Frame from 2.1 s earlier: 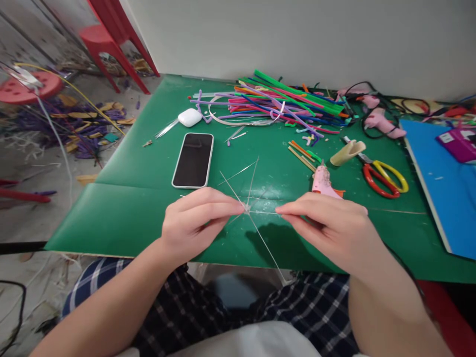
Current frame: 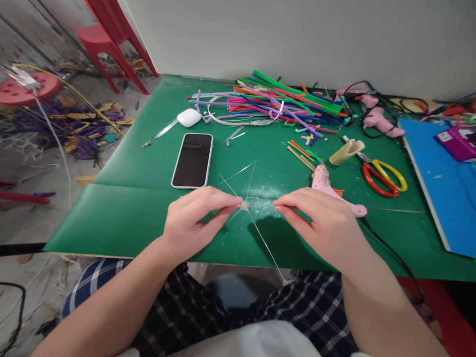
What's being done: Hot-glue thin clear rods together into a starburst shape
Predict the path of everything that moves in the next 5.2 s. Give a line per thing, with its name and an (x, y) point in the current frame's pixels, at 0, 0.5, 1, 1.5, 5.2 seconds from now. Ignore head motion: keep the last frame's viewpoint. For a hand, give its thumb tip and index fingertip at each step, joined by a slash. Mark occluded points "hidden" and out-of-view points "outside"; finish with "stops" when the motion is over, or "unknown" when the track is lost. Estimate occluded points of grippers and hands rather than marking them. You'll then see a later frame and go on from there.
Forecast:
starburst of thin clear rods: (245, 206) (251, 214) (256, 218) (255, 215) (252, 214)
left hand: (232, 208)/(242, 206) (235, 216)/(252, 219) (241, 222)/(257, 222) (241, 221)/(256, 222) (237, 217)/(253, 219)
right hand: (283, 208)/(276, 209) (277, 215)/(271, 217) (277, 219)/(271, 220) (306, 208)/(299, 198) unknown

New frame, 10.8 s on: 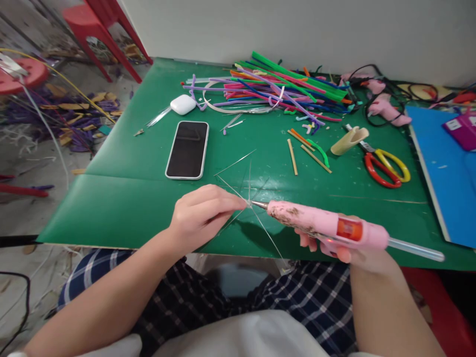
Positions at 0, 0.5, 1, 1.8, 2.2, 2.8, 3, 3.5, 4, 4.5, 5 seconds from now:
starburst of thin clear rods: (248, 203) (249, 203) (248, 203) (249, 203) (249, 203) (249, 201) (247, 200) (244, 200) (241, 197) (240, 195) (239, 186)
pink hot glue gun with orange trigger: (327, 225) (331, 221) (327, 228) (341, 236) (333, 207) (326, 185) (326, 184) (332, 187) stops
left hand: (232, 208)/(249, 210) (232, 208)/(249, 209) (232, 208)/(250, 209) (232, 208)/(250, 209) (232, 206)/(250, 209) (231, 205)/(248, 207) (230, 204)/(247, 205) (227, 203)/(242, 203) (228, 201)/(242, 198) (226, 198)/(241, 197) (223, 188)/(238, 188)
right hand: (328, 258)/(295, 224) (333, 256)/(299, 232) (335, 266)/(300, 235) (351, 273)/(306, 252) unknown

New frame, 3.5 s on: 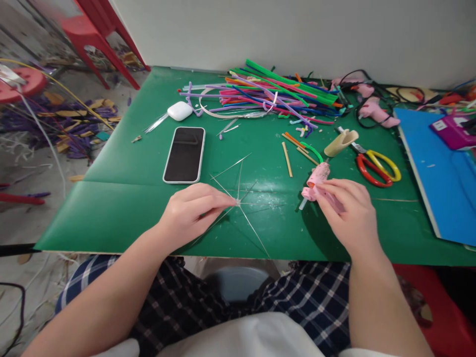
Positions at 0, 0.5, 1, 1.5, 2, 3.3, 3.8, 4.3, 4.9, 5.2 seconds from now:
starburst of thin clear rods: (239, 202) (236, 200) (236, 197) (234, 189) stops
left hand: (223, 206)/(237, 206) (224, 204)/(236, 200) (221, 202)/(235, 200) (218, 191)/(232, 191) (221, 194)/(230, 191) (224, 199)/(235, 192) (224, 199)/(235, 193) (223, 199)/(236, 191) (223, 199)/(236, 195) (224, 202)/(235, 199)
right hand: (316, 196)/(317, 187) (268, 213)/(265, 203) (265, 203)/(260, 200) (263, 193)/(258, 192) stops

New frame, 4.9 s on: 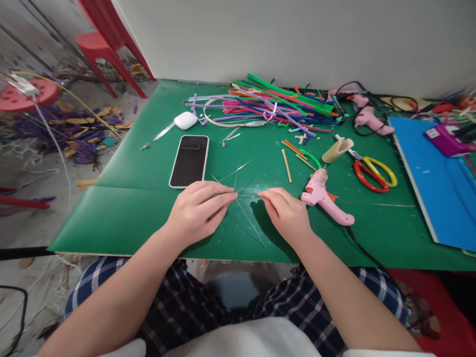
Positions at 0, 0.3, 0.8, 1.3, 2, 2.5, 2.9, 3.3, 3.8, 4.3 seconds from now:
starburst of thin clear rods: (236, 196) (235, 197) (235, 196) (235, 196) (234, 193) (234, 195) (235, 195) (235, 195) (233, 194) (215, 187)
left hand: (227, 203)/(239, 200) (227, 206)/(238, 204) (227, 208)/(242, 195) (231, 200)/(239, 193) (224, 202)/(236, 189) (229, 204)/(238, 196) (229, 203)/(240, 197) (229, 201)/(240, 195) (228, 198)/(237, 194) (214, 188)/(211, 183)
right hand: (267, 198)/(259, 196) (266, 198)/(258, 196) (267, 198)/(259, 196) (266, 198)/(258, 196) (267, 199)/(259, 196) (268, 199)/(260, 196) (268, 199)/(260, 196) (267, 200)/(260, 196) (271, 205)/(263, 197) (325, 198)/(323, 166)

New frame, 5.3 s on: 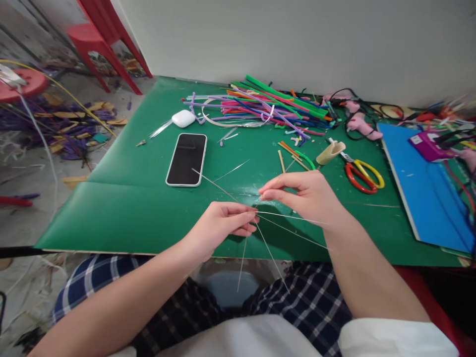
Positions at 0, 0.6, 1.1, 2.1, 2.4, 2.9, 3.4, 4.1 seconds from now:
left hand: (258, 213)/(260, 212) (262, 219)/(264, 225) (259, 218)/(261, 225) (257, 219)/(261, 225) (258, 221)/(262, 226) (256, 219)/(260, 227) (255, 214)/(258, 218) (254, 218)/(258, 216)
right hand: (264, 194)/(260, 196) (259, 199)/(256, 200) (255, 213)/(251, 209) (257, 211)/(250, 202) (254, 212)/(255, 206) (251, 212)/(257, 205) (252, 203)/(253, 200) (250, 203)/(251, 205)

